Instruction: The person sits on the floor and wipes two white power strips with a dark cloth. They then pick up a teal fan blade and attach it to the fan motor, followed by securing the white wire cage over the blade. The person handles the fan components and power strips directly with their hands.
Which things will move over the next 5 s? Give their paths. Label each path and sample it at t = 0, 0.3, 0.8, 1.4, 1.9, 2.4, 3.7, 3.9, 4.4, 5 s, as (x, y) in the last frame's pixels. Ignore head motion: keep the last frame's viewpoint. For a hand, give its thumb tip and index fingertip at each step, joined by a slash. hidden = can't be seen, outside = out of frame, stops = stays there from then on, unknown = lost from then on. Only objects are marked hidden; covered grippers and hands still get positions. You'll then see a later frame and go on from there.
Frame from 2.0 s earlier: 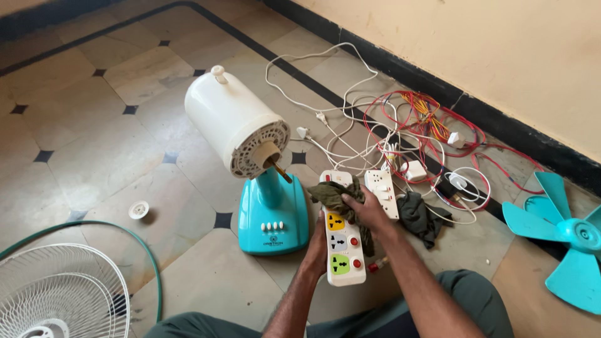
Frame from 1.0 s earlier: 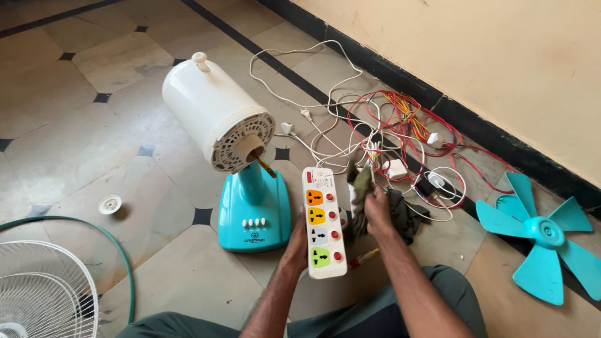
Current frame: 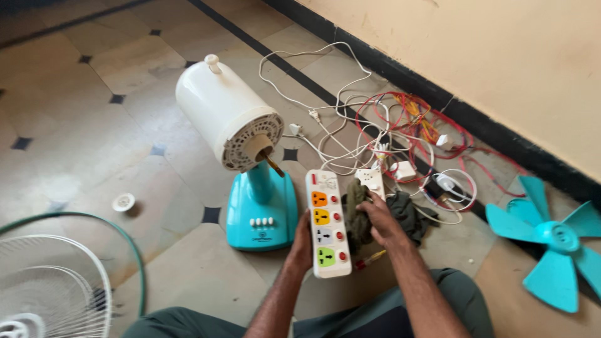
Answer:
white power strip with colorful sockets: (328, 223) (328, 223) (319, 222) (332, 228) (325, 221) (332, 224) (320, 204) (314, 197) (318, 203) (323, 208)
dark olive green cloth: (357, 211) (337, 197) (325, 219) (324, 184) (334, 220) (334, 159) (329, 208) (324, 241) (335, 250) (328, 202)
left hand: (311, 210)/(335, 209) (309, 208)/(332, 211) (305, 207)/(327, 202) (312, 213)/(331, 211) (312, 208)/(336, 208) (324, 203)/(324, 190) (311, 201)/(324, 194) (307, 193)/(323, 190) (315, 202)/(310, 201) (308, 203)/(328, 197)
right hand: (359, 204)/(357, 189) (335, 200)/(335, 178) (320, 240)/(319, 225) (315, 191)/(321, 183) (324, 236)/(326, 225) (329, 189)/(325, 168) (328, 225)/(334, 211) (319, 234)/(328, 213) (334, 210)/(335, 196) (320, 220)/(328, 195)

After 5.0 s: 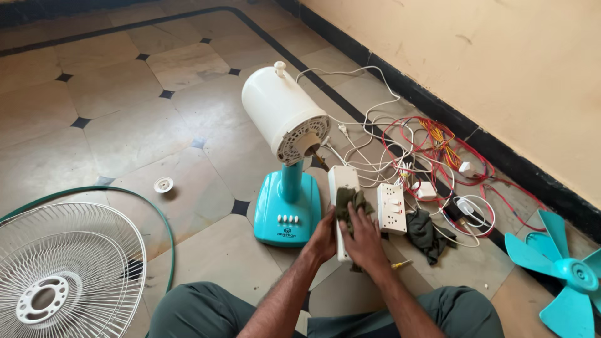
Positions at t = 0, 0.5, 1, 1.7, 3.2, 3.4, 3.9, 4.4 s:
white power strip with colorful sockets: (346, 213) (340, 213) (342, 216) (347, 219) (339, 216) (339, 222) (346, 208) (347, 227)
dark olive green cloth: (351, 208) (354, 214) (350, 197) (358, 168) (349, 228) (349, 229) (349, 226) (352, 182)
left hand: (333, 206)/(352, 204) (330, 203)/(352, 204) (331, 205)/(353, 204) (343, 205)/(363, 210) (335, 209)/(348, 209) (335, 206)/(348, 206) (332, 213)/(346, 210) (342, 208)/(357, 215)
right hand: (341, 224)/(352, 202) (359, 179)/(358, 170) (363, 164)/(361, 168) (346, 180)/(349, 162) (341, 198)/(347, 184) (342, 199)/(349, 187) (334, 216)/(342, 196) (347, 194)/(351, 177)

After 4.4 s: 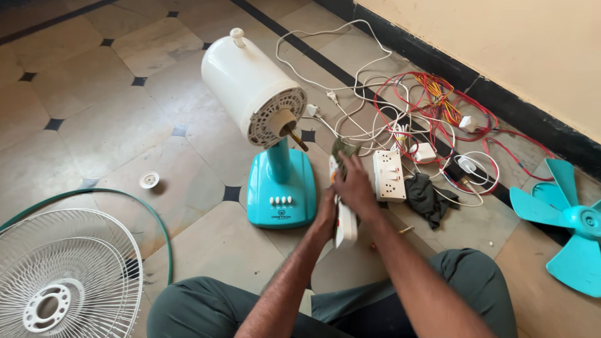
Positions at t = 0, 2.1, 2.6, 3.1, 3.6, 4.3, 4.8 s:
white power strip with colorful sockets: (343, 203) (342, 176) (366, 202) (343, 178) (357, 192) (341, 184) (338, 182)
dark olive green cloth: (343, 155) (342, 193) (356, 142) (351, 198) (351, 134) (335, 191) (335, 152)
left hand: (335, 184)/(352, 189) (344, 196)/(335, 189) (348, 192)/(363, 189) (327, 189)/(348, 186) (339, 191)/(361, 190) (327, 194)/(347, 190) (323, 181)/(346, 179)
right hand: (338, 169)/(341, 150) (323, 218)/(317, 193) (367, 136)/(366, 134) (340, 226)/(339, 201) (362, 146)/(359, 144) (334, 213)/(333, 195) (353, 175)/(355, 162)

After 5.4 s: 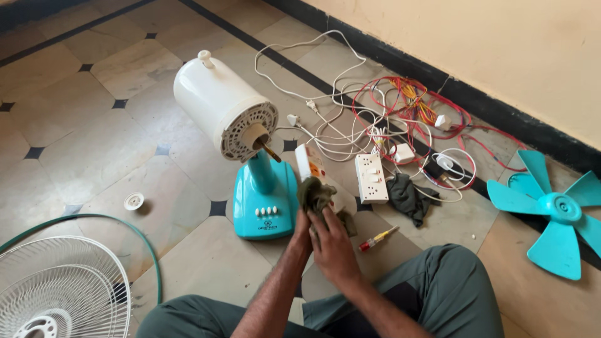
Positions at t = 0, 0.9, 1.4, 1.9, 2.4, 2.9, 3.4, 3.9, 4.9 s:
white power strip with colorful sockets: (315, 186) (304, 188) (325, 191) (330, 194) (315, 186) (322, 182) (332, 188) (321, 192) (328, 200)
dark olive green cloth: (321, 200) (305, 202) (315, 188) (324, 162) (314, 201) (350, 227) (349, 225) (316, 203) (315, 169)
left hand: (305, 194)/(322, 189) (294, 185)/(312, 183) (306, 196)/(328, 192) (310, 193)/(335, 192) (298, 195)/(316, 190) (308, 184)/(328, 179) (317, 186)/(326, 178) (311, 197)/(323, 195) (309, 195)/(328, 188)
right hand: (311, 232)/(311, 211) (315, 233)/(315, 206) (337, 184)/(345, 168) (330, 145)/(340, 130) (318, 233)/(306, 206) (330, 211)/(351, 186) (361, 194)/(354, 190) (321, 213)/(326, 191) (314, 176)/(315, 158)

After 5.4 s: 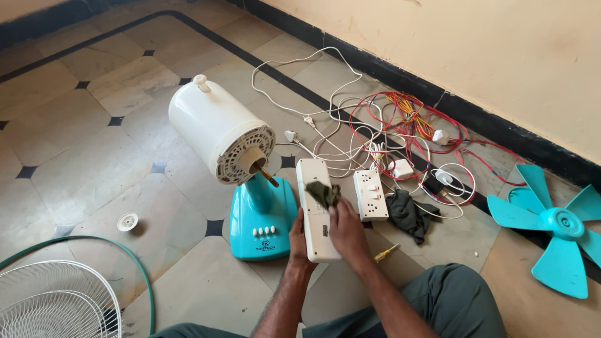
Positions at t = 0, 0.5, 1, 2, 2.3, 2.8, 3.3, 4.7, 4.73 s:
white power strip with colorful sockets: (318, 210) (322, 211) (334, 219) (329, 234) (336, 233) (337, 236) (329, 228) (339, 150) (339, 150)
dark olive green cloth: (323, 194) (320, 195) (333, 171) (342, 198) (355, 180) (316, 193) (354, 206) (376, 192) (376, 191)
left hand: (300, 211)/(319, 202) (310, 214)/(325, 206) (333, 216)/(318, 197) (324, 216)/(326, 214) (331, 217)/(328, 208) (330, 229)/(320, 201) (319, 218)/(322, 216) (339, 154)/(330, 151) (337, 155)/(329, 153)
right hand: (332, 207)/(335, 198) (316, 211)/(316, 188) (328, 166)/(329, 164) (337, 188)/(341, 189) (355, 172)/(354, 174) (318, 200)/(311, 184) (364, 194)/(367, 190) (383, 176)/(378, 154) (382, 175)/(378, 153)

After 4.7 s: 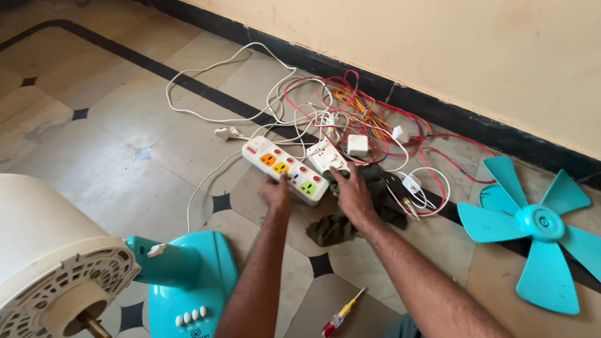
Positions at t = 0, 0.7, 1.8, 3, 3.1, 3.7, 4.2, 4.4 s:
dark olive green cloth: (334, 223) (332, 227) (348, 263) stops
teal five-blade fan propeller: (542, 223) (542, 223) (542, 223) (542, 223) (542, 223) (542, 223) (557, 228) (549, 227)
left hand: (286, 172)/(277, 170) (314, 230)/(309, 219) (484, 216)/(463, 195) (295, 211)/(281, 192) (276, 217)/(264, 199) (443, 211)/(427, 192) (472, 233)/(455, 223) (465, 233)/(459, 226)
right hand: (341, 195)/(333, 168) (330, 211)/(337, 205) (503, 236)/(514, 211) (363, 227)/(370, 190) (345, 233)/(351, 193) (513, 245)/(532, 218) (565, 275)/(584, 261) (565, 271)/(577, 258)

